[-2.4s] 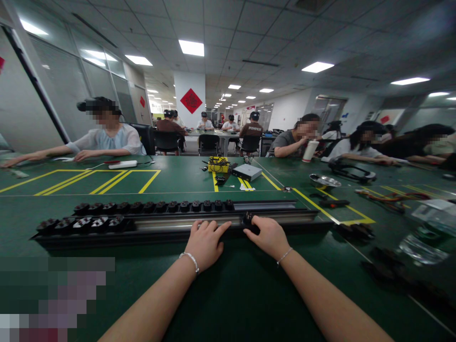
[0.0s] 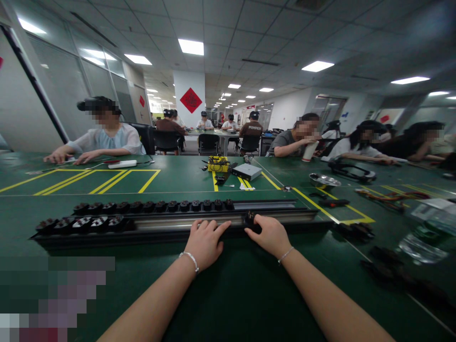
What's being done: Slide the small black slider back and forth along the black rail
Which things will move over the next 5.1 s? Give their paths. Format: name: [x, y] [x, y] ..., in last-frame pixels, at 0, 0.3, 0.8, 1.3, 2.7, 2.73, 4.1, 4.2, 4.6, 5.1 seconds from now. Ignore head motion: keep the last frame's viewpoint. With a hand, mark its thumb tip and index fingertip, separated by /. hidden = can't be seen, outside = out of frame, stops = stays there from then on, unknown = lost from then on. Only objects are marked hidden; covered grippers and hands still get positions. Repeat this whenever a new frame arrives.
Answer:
small black slider: [250, 219] [251, 218] [254, 218] [255, 218] [259, 217] stops
right hand: [248, 229]/[255, 228] [249, 227]/[257, 227] [250, 225]/[259, 227] [250, 225]/[260, 228] [254, 219]/[258, 209] [254, 219]/[258, 210] [257, 218]/[259, 213] [257, 218]/[259, 213] [257, 218]/[259, 208] [257, 218]/[258, 212]

